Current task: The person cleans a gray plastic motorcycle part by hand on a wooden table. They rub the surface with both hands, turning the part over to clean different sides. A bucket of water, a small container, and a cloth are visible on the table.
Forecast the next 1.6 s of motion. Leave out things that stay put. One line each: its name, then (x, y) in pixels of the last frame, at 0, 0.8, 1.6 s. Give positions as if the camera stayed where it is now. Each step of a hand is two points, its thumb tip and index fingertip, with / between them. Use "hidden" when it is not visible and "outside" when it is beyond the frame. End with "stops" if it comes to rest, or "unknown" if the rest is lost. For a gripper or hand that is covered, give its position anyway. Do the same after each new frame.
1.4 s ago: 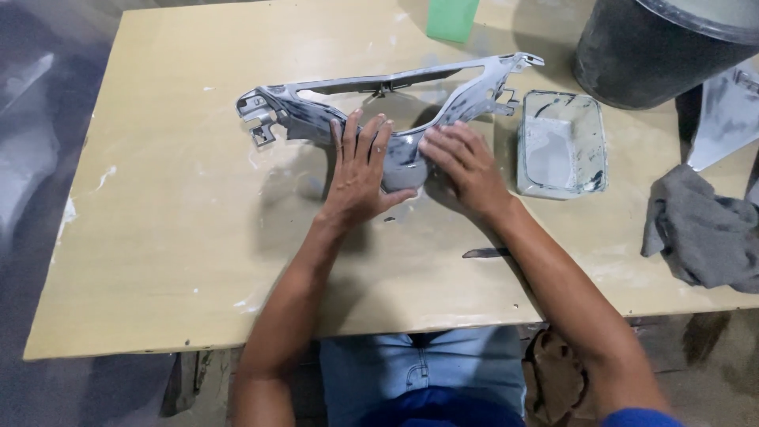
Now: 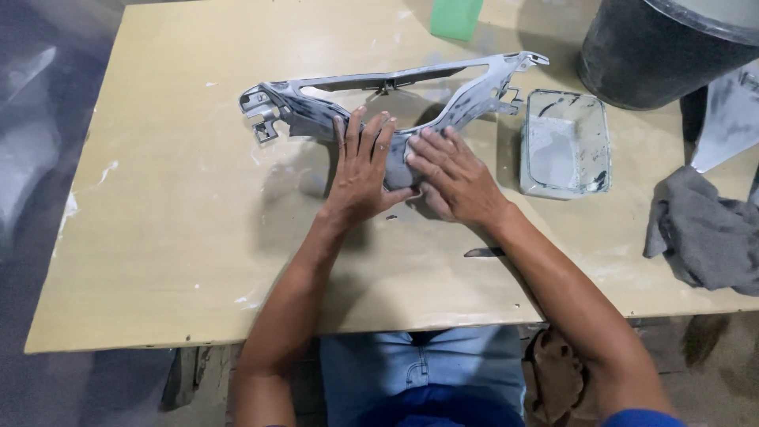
right hand: (421, 183)/(406, 153) (432, 158)/(431, 115) (419, 184)/(418, 138)

